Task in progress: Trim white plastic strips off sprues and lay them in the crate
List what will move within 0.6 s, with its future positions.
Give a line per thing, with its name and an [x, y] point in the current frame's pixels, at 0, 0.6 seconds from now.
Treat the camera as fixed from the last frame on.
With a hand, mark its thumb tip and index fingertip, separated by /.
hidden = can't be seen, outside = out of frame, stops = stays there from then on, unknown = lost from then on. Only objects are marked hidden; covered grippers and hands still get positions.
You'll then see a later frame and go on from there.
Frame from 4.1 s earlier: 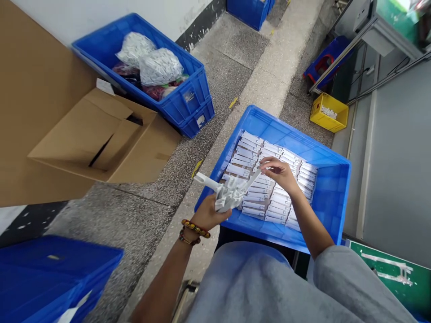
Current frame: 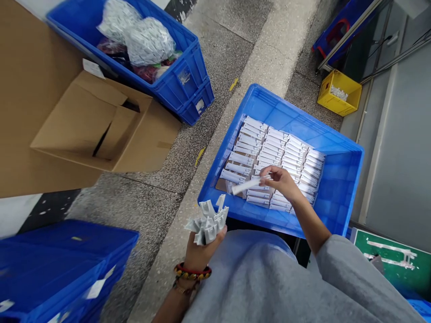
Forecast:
white plastic strip: [246, 186] [225, 184]
left hand: [221, 225]/[222, 224] [219, 235]/[220, 232]
right hand: [258, 184]/[259, 178] [235, 190]/[234, 190]

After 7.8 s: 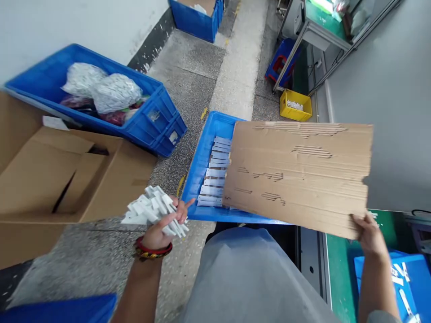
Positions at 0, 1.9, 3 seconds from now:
bundle of white plastic strips: [155, 212] [212, 181] hidden
brown cardboard sheet: [296, 175] [248, 174] [256, 171]
left hand: [178, 214]/[178, 207] [226, 184]/[223, 181] unknown
right hand: [352, 215]/[352, 204] [271, 185]/[278, 171] [274, 178]/[285, 168]

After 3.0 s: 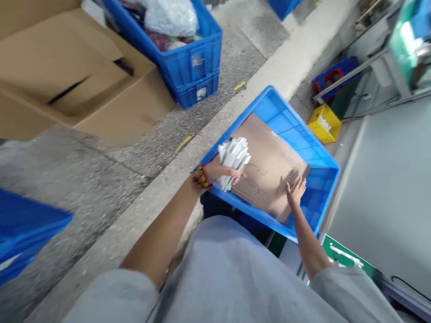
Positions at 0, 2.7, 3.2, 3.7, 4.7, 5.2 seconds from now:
right hand: [286, 183]/[299, 179] [304, 169]/[300, 167] [297, 169]/[299, 165] [285, 171]/[281, 166] [300, 169]/[302, 168] [295, 163]/[298, 167]

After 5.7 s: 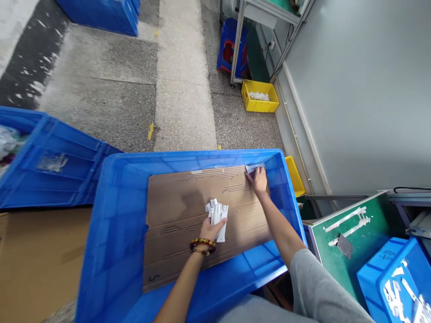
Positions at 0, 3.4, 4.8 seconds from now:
white plastic strip: hidden [244, 198] [258, 178]
left hand: [225, 218]/[222, 218] [229, 217]/[227, 213] [232, 220]/[230, 216]
right hand: [248, 172]/[253, 171] [251, 190]/[251, 187] [250, 179]/[252, 179]

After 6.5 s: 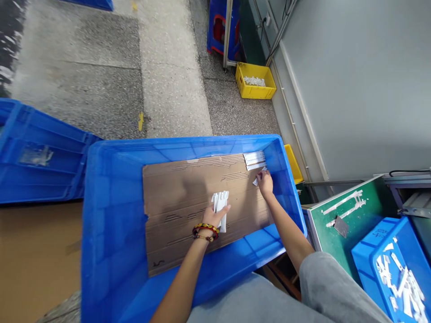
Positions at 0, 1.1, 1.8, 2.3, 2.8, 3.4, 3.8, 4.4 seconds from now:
bundle of white plastic strips: [220, 208] [229, 209] [220, 202] [222, 203] [222, 202] [223, 202] [224, 202] [221, 205]
white plastic strip: hidden hidden [253, 183] [258, 176] [256, 178] [256, 178] [256, 178] [258, 174]
right hand: [258, 176]/[257, 175] [239, 201]/[235, 199] [249, 185]/[252, 181] [250, 178]/[255, 177] [254, 166]/[251, 161] [257, 167]/[253, 162] [258, 173]/[252, 170] [258, 180]/[253, 181]

